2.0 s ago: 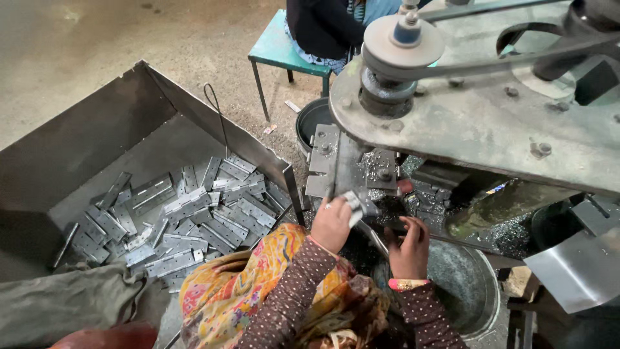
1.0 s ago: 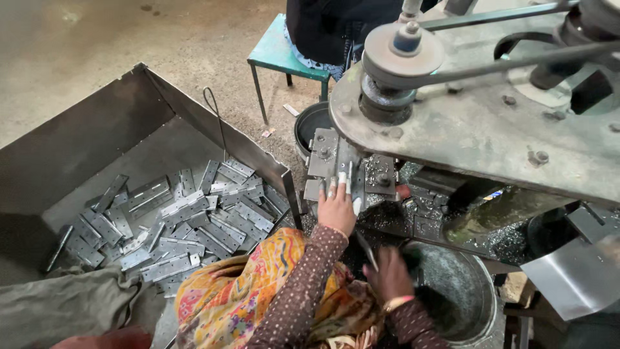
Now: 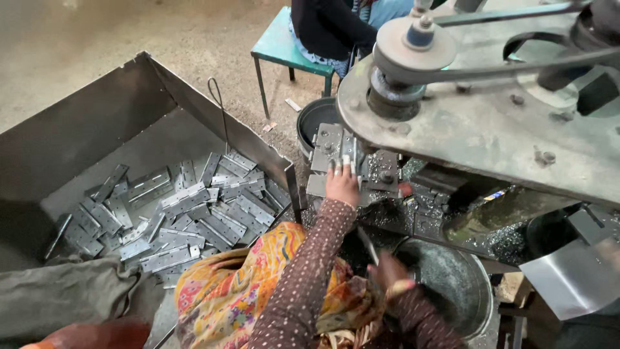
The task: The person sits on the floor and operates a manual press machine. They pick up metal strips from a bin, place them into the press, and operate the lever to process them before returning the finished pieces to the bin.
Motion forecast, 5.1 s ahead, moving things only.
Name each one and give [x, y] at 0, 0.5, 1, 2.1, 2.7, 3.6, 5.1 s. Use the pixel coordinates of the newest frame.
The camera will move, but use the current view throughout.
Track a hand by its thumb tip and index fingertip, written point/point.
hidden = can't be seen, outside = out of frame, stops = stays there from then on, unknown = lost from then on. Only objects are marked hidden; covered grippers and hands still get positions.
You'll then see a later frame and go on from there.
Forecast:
steel hinge: hidden hidden hidden hidden [258, 189] [343, 191] [356, 181]
left hand: [356, 181]/[352, 170] [353, 185]/[349, 175] [350, 181]/[349, 175] [336, 184]/[338, 174] [265, 201]/[268, 197] [333, 191]/[336, 178] [354, 204]/[351, 196]
right hand: [369, 264]/[381, 256] [371, 266]/[385, 261] [374, 257]/[390, 248] [371, 270]/[384, 265] [377, 261]/[394, 258] [371, 262]/[386, 257] [373, 269]/[385, 262]

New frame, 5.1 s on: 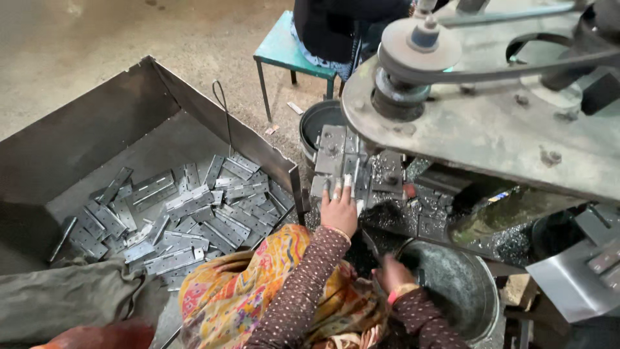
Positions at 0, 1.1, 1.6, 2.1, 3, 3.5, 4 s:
metal press lever: [374, 250] [376, 242] [376, 237] [385, 242] [372, 249] [372, 243] [374, 244]
steel hinge: [355, 178] [351, 158] [354, 158] [361, 193] [355, 178] [353, 159] [356, 153]
left hand: [353, 202]/[350, 194] [351, 187]/[350, 175] [354, 192]/[352, 183] [360, 203]/[361, 191] [353, 199]/[349, 189] [357, 184]/[349, 175] [358, 181]/[355, 173]
right hand: [373, 266]/[385, 259] [372, 263]/[387, 257] [380, 245]/[396, 236] [394, 232]/[412, 220] [374, 264]/[387, 249] [372, 263]/[384, 253] [373, 263]/[386, 256]

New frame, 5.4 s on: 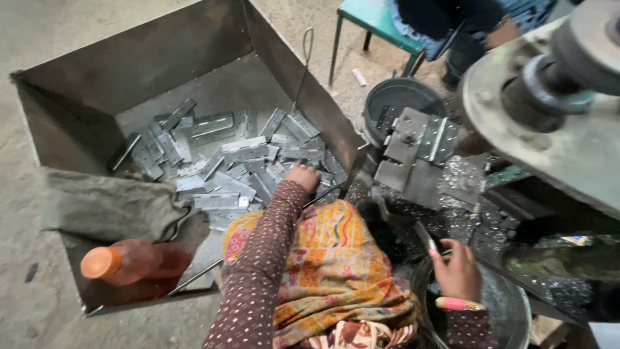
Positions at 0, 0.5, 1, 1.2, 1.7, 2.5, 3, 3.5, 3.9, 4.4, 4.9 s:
metal press lever: [426, 239] [425, 247] [421, 248] [421, 251] [418, 250] [412, 255] [414, 249] [412, 252] [409, 256] [437, 254] [430, 254]
steel hinge: [308, 169] [391, 162] [418, 189] [414, 192] [420, 178] [421, 163] [425, 151] [423, 143] [423, 141] [418, 190] [414, 176]
left hand: [314, 179]/[314, 177] [380, 166]/[383, 148] [429, 222]/[410, 207] [417, 226]/[406, 213] [413, 209]/[411, 198] [418, 193]/[414, 182] [422, 185]/[418, 177] [416, 174]/[414, 168] [417, 170]/[416, 166] [411, 221]/[414, 209] [430, 191]/[429, 181]
right hand: [433, 252]/[445, 243] [426, 256]/[437, 248] [417, 256]/[431, 245] [417, 256]/[432, 246] [413, 264]/[429, 256] [405, 271]/[420, 265] [406, 267]/[425, 263] [405, 270]/[421, 270] [401, 271]/[416, 266] [446, 244]/[470, 238] [442, 247]/[467, 241]

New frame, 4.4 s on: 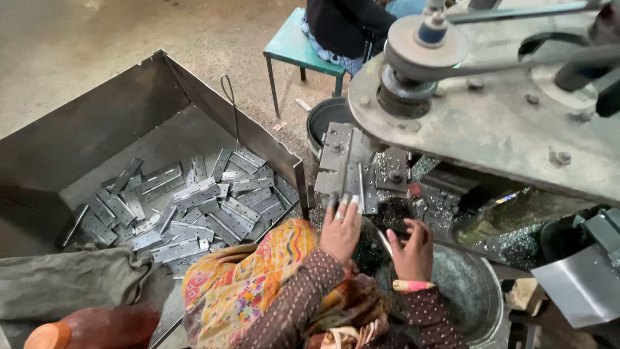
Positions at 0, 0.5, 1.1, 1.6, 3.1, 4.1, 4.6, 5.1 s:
steel hinge: [361, 189] [352, 178] [361, 188] [358, 175] [357, 147] [362, 142] stops
steel hinge: hidden hidden hidden hidden hidden [232, 207] [296, 193] [360, 178]
left hand: [356, 217]/[357, 207] [363, 186]/[359, 178] [356, 212]/[352, 202] [354, 200]/[352, 193] [355, 172]/[353, 167] [250, 210]/[243, 204] [292, 212]/[298, 198] [358, 205]/[356, 192]
right hand: [388, 231]/[407, 220] [387, 234]/[405, 223] [384, 236]/[399, 226] [371, 266]/[385, 251] [371, 261]/[389, 253] [378, 255]/[395, 252] [374, 262]/[392, 257] [374, 264]/[390, 256]

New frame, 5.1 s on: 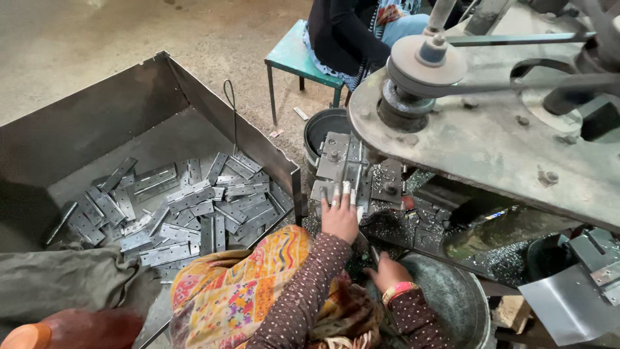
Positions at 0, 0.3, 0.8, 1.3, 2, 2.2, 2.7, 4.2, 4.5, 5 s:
steel hinge: [356, 184] [359, 178] [356, 181] [357, 169] [360, 167] [360, 161] [359, 156] [336, 192] [357, 187] [358, 182]
left hand: [354, 211]/[352, 198] [353, 211]/[350, 201] [353, 216]/[349, 204] [355, 193]/[350, 190] [354, 202]/[352, 195] [356, 190]/[356, 186] [352, 187]/[352, 184] [346, 211]/[334, 207] [355, 211]/[351, 202] [355, 209]/[352, 201]
right hand: [366, 271]/[382, 263] [367, 272]/[382, 269] [366, 279]/[376, 274] [368, 270]/[383, 268] [367, 278]/[380, 273] [369, 267]/[386, 261] [369, 267]/[384, 261] [382, 249]/[391, 240] [377, 253]/[388, 243] [369, 264]/[384, 254]

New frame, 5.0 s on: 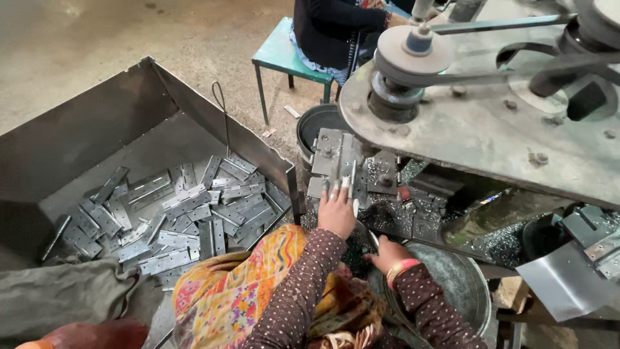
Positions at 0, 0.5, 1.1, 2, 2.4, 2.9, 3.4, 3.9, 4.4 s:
metal press lever: [373, 239] [376, 247] [375, 242] [371, 256] [370, 251] [370, 247] [373, 250] [380, 244] [383, 246]
steel hinge: [352, 179] [356, 181] [351, 171] [352, 173] [352, 169] [354, 158] [351, 155] [362, 152] [362, 152]
left hand: [351, 207]/[348, 199] [350, 209]/[349, 201] [350, 198]/[346, 189] [350, 200]/[347, 194] [348, 200]/[346, 193] [352, 189]/[352, 184] [357, 191]/[348, 179] [281, 191]/[279, 178] [242, 186]/[245, 178]
right hand: [368, 260]/[383, 250] [371, 269]/[387, 259] [370, 262]/[386, 254] [370, 270]/[384, 266] [367, 268]/[381, 258] [369, 267]/[383, 264] [370, 269]/[386, 264] [378, 264]/[395, 260] [380, 264]/[396, 254]

